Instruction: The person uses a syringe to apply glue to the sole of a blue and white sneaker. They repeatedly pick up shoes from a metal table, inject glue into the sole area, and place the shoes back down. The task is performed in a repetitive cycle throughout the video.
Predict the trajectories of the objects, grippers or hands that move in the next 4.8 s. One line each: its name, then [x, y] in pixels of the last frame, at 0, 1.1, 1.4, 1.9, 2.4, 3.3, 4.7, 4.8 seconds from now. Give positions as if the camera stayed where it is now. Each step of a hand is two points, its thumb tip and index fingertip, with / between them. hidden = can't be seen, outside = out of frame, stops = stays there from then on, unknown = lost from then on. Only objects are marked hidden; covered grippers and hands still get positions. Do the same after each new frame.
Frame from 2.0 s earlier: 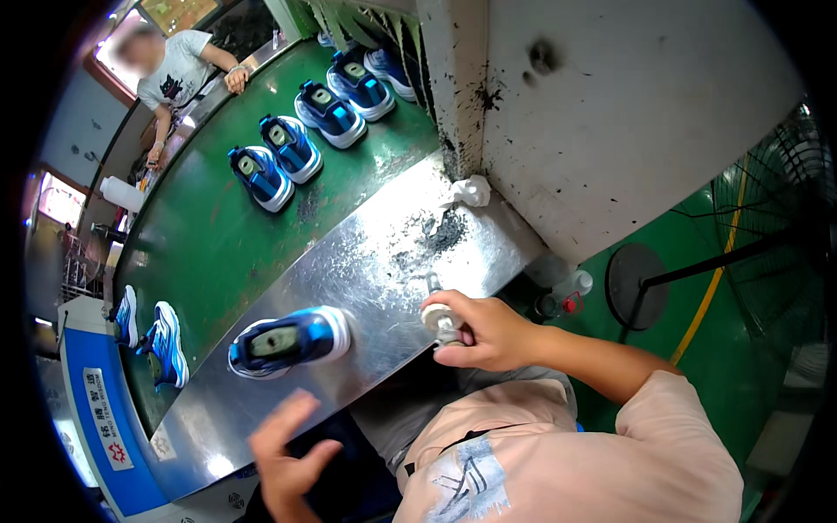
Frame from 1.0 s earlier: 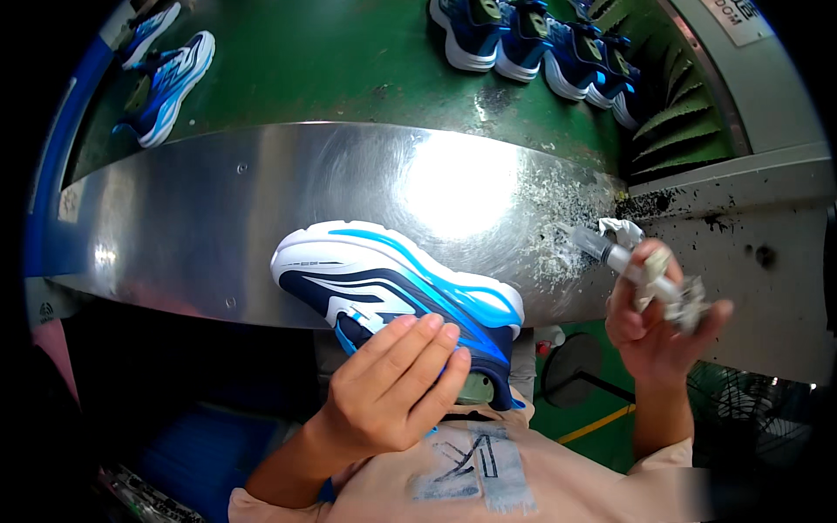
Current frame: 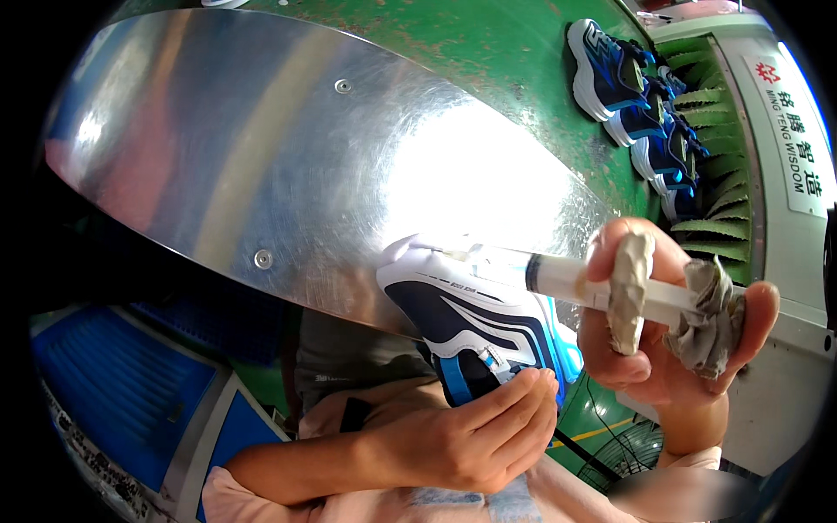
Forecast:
glue syringe with taped grip: [595, 284] [607, 410] [607, 397] [606, 385] [602, 381] [595, 374] [615, 415] [618, 413]
blue and white sneaker: [477, 320] [504, 340] [544, 346] [570, 335] [581, 340] [621, 339] [497, 361] [512, 356]
left hand: [528, 423]/[537, 406] [509, 406]/[525, 394] [558, 423]/[539, 376] [556, 386]/[577, 323] [576, 349]/[591, 312] [613, 363]/[643, 320] [464, 399]/[498, 403] [475, 394]/[522, 392]
right hand: [806, 277]/[583, 257] [683, 440]/[585, 398] [670, 419]/[597, 389] [647, 406]/[575, 375] unknown

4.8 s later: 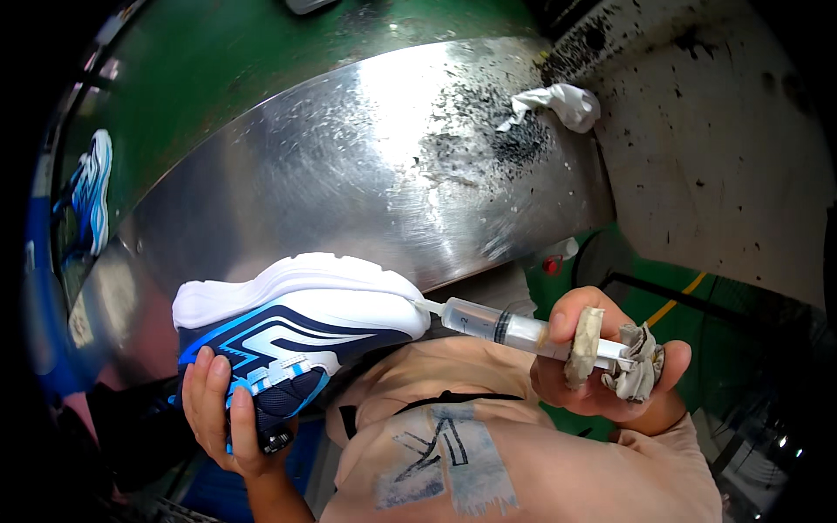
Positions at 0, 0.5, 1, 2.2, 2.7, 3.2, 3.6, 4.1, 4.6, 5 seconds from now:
glue syringe with taped grip: [543, 337] [496, 309] [471, 350] [324, 177] [369, 166] [491, 268] [434, 258] [445, 283] [513, 204] [509, 203]
blue and white sneaker: [294, 333] [311, 267] [281, 239] [251, 287] [251, 279] [254, 284] [253, 285] [251, 283] [214, 14] outside
left hand: [283, 385]/[234, 387] [266, 321]/[223, 238] [240, 274]/[219, 180] [244, 352]/[227, 335] [242, 339]/[220, 316] [242, 351]/[223, 334] [243, 350]/[224, 333] [243, 347]/[225, 327] [194, 49]/[207, 13] [233, 18]/[228, 8]
right hand: [718, 343]/[525, 322] [609, 436]/[479, 309] [516, 495]/[459, 351] [313, 260]/[307, 157] [345, 251]/[350, 130] [694, 252]/[489, 256] [608, 184]/[424, 247] [657, 246]/[436, 256] [476, 283]/[504, 194] [465, 293]/[490, 217]

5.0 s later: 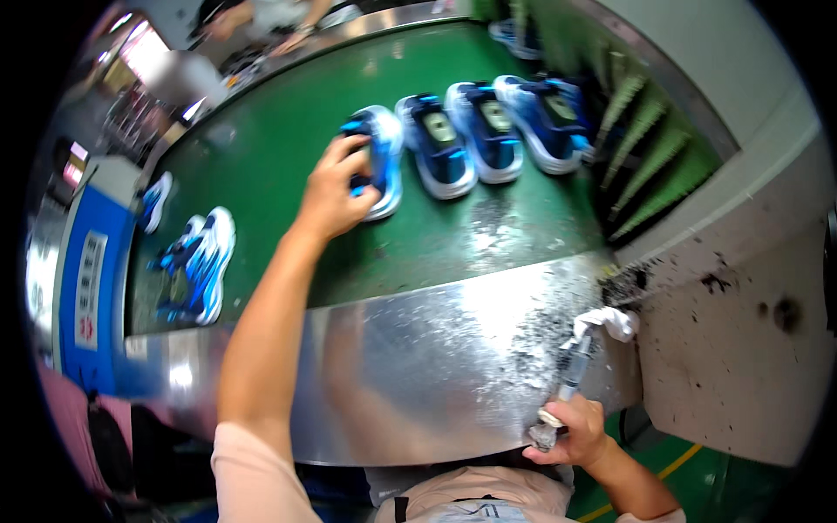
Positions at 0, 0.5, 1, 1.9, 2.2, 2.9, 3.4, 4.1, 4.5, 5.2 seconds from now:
glue syringe with taped grip: [562, 395] [579, 384] [583, 370] [617, 384] [575, 404] [346, 432] [288, 388] [341, 437] [417, 486] [509, 464]
blue and white sneaker: [207, 265] [215, 261] [290, 346] [363, 397] [370, 437] [369, 428] [388, 421] [376, 426] [362, 429] [381, 437]
left hand: [365, 187]/[361, 174] [216, 280]/[199, 274] [312, 385]/[271, 378] [349, 426]/[356, 389] [363, 471]/[371, 460] [386, 480]/[389, 472] [399, 499]/[399, 482] [390, 497]/[392, 486] [380, 483]/[383, 475] [364, 472]/[368, 444]
right hand: [519, 452]/[547, 406] [536, 441]/[570, 392] [555, 391]/[587, 350] [659, 389]/[615, 368] [564, 431]/[575, 388] [383, 427]/[319, 410] [257, 314]/[274, 377] [331, 478]/[339, 427] outside/[434, 468] [613, 467]/[495, 455]

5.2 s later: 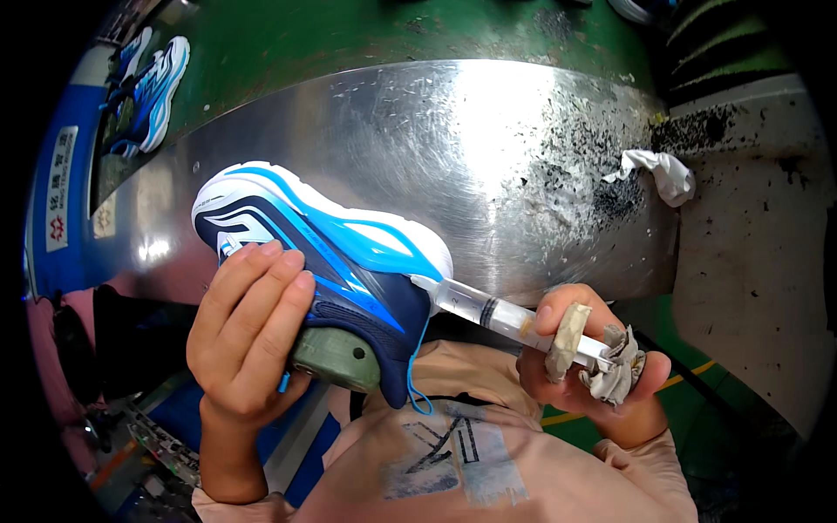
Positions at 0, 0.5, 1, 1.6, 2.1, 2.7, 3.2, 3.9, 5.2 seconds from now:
glue syringe with taped grip: [534, 331] [558, 317] [597, 321] [532, 418] [460, 219] [343, 335] [562, 400] [597, 384] [660, 286]
blue and white sneaker: [327, 265] [370, 239] [449, 266] [433, 299] [352, 279] [369, 309] [352, 306] [349, 289] [322, 42]
left hand: [299, 326]/[303, 274] [313, 284]/[354, 203] [429, 286]/[402, 157] [456, 232]/[373, 158] [354, 369]/[368, 333] [347, 395]/[346, 383] [325, 366]/[317, 368] [320, 338]/[282, 306] [266, 49]/[272, 12]
right hand: [701, 367]/[504, 315] [676, 349]/[510, 299] [687, 378]/[547, 289] [557, 514]/[510, 369] [583, 177]/[470, 206] [211, 475]/[405, 315] [713, 512]/[553, 368] [699, 471]/[572, 359] [630, 435]/[638, 280]

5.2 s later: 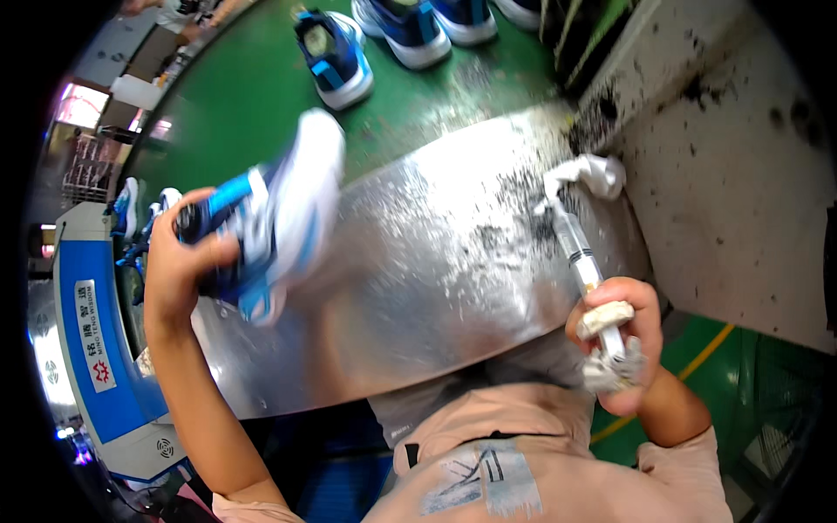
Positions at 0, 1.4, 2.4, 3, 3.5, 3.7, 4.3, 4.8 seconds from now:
glue syringe with taped grip: [595, 294] [563, 264] [597, 322] [582, 294] [557, 286] [526, 314] [231, 340] [215, 355]
blue and white sneaker: [268, 220] [313, 77] stops
blue and white sneaker: [160, 212] [173, 249] [287, 354] [338, 383] [295, 404] [275, 405] [291, 386] [285, 382]
left hand: [235, 240]/[226, 193] [175, 264]/[161, 272] [324, 421]/[266, 395] [354, 409]/[348, 376] [348, 420]/[353, 395] [363, 421]/[363, 403] [390, 448]/[389, 426] [377, 448]/[372, 427]
right hand: [607, 433]/[578, 295] [535, 345]/[558, 271] [628, 353]/[578, 284] [558, 341]/[561, 274] [555, 329]/[560, 267] [609, 390]/[530, 267] [162, 247]/[219, 327] [109, 304]/[217, 340]

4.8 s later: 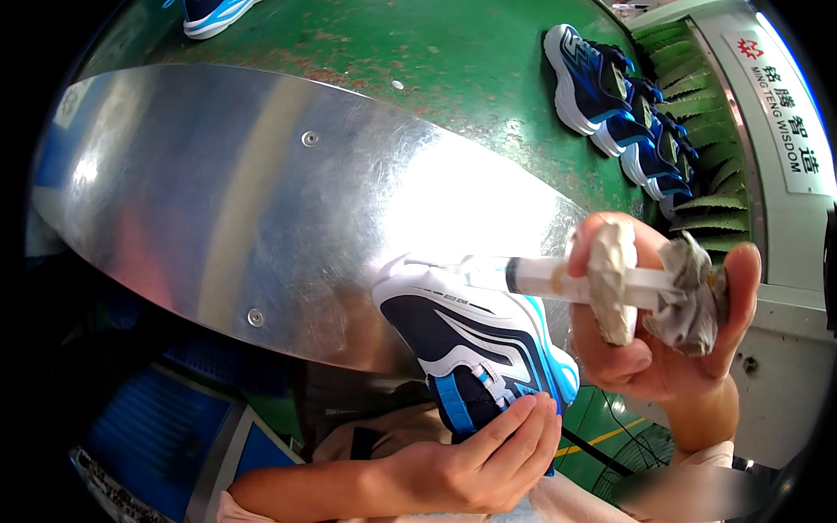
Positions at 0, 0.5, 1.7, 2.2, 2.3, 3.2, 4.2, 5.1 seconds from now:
glue syringe with taped grip: [582, 281] [612, 388] [607, 402] [624, 402] [626, 405] [604, 385] [625, 414] [630, 422]
blue and white sneaker: [477, 343] [475, 343] [553, 351] [585, 365] [590, 365] [611, 355] [481, 399] [521, 384]
left hand: [539, 443]/[546, 421] [517, 437]/[530, 423] [526, 385]/[573, 339] [567, 383]/[616, 312] [577, 379]/[619, 311] [586, 402]/[627, 360] [464, 442]/[495, 458] [485, 416]/[538, 413]
right hand: [776, 213]/[575, 258] [715, 413]/[588, 378] [650, 417]/[575, 393] [657, 424]/[592, 388] [659, 429]/[594, 389] [639, 388]/[616, 380] [722, 412]/[595, 403] [678, 440]/[616, 415]

